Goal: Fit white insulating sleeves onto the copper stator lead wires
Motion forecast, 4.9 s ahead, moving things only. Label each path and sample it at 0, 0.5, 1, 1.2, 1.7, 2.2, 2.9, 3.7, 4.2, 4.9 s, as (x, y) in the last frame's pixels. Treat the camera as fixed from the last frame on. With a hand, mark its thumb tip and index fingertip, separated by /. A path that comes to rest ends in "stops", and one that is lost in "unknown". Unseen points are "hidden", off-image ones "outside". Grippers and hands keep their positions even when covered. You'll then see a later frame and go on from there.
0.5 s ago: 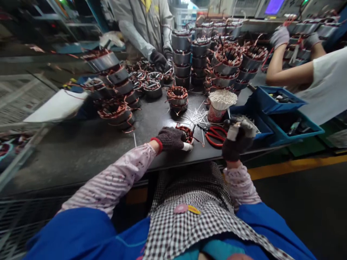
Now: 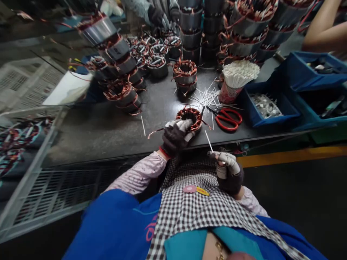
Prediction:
white insulating sleeve: (209, 142) (196, 139) (195, 135) (193, 133) (194, 130) (193, 127) (195, 136) hidden hidden hidden
left hand: (191, 132)/(187, 123) (190, 132)/(189, 124) (189, 131)/(190, 127) (187, 129)/(189, 127) (190, 133)/(191, 132) (192, 133)/(194, 131) (191, 131)/(194, 131) (195, 140)/(196, 130) (180, 130)/(185, 129) (187, 133)/(192, 134)
right hand: (218, 164)/(213, 159) (199, 154)/(193, 151) (200, 147)/(195, 145) (195, 134)/(195, 135) (191, 132)/(191, 132) (191, 133)/(193, 136) (191, 137)/(193, 144) (194, 113)/(193, 122) (188, 124)/(192, 114) (247, 81)/(249, 81)

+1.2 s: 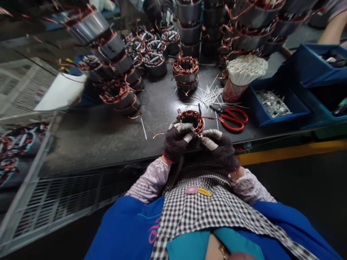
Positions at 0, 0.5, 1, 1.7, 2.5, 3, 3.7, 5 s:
left hand: (190, 130)/(192, 127) (194, 134)/(195, 132) (195, 134)/(198, 132) (195, 133)/(198, 131) (199, 141)/(199, 131) (183, 131)/(188, 129) (190, 135)/(196, 135) (191, 129)/(190, 121)
right hand: (200, 136)/(199, 136) (195, 134)/(195, 134) (195, 135)/(197, 138) (197, 139)/(198, 147) (199, 114)/(198, 123) (191, 125)/(195, 114) (254, 76)/(256, 76) (220, 157)/(212, 157)

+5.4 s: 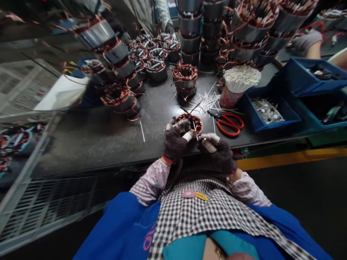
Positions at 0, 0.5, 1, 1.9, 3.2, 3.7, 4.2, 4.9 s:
white insulating sleeve: (195, 130) (193, 127) (194, 134) (193, 132) hidden (211, 117) stops
white insulating sleeve: hidden hidden hidden hidden hidden hidden (221, 122) (200, 149)
right hand: (199, 140)/(195, 139) (194, 143)/(196, 143) (197, 141)/(199, 142) (194, 134)/(194, 134) (181, 118)/(185, 126) (251, 83)/(249, 86) (230, 135)/(227, 136) (208, 166)/(204, 162)

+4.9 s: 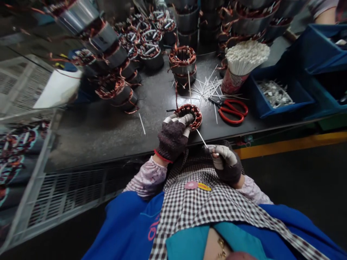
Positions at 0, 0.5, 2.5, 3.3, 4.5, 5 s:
white insulating sleeve: (202, 139) (200, 140) (195, 125) (196, 124) hidden hidden
right hand: (210, 155)/(206, 152) (207, 155)/(202, 152) (193, 128)/(197, 130) (195, 127)/(194, 127) unknown

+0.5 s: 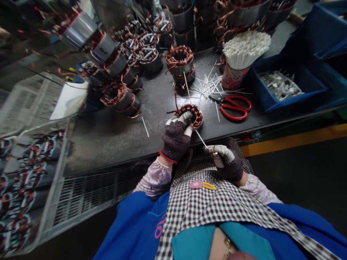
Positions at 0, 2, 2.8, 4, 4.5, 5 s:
white insulating sleeve: (201, 139) (195, 125) (197, 123) hidden hidden hidden
right hand: (210, 154)/(204, 151) (194, 127)/(199, 130) (196, 127)/(195, 127) unknown

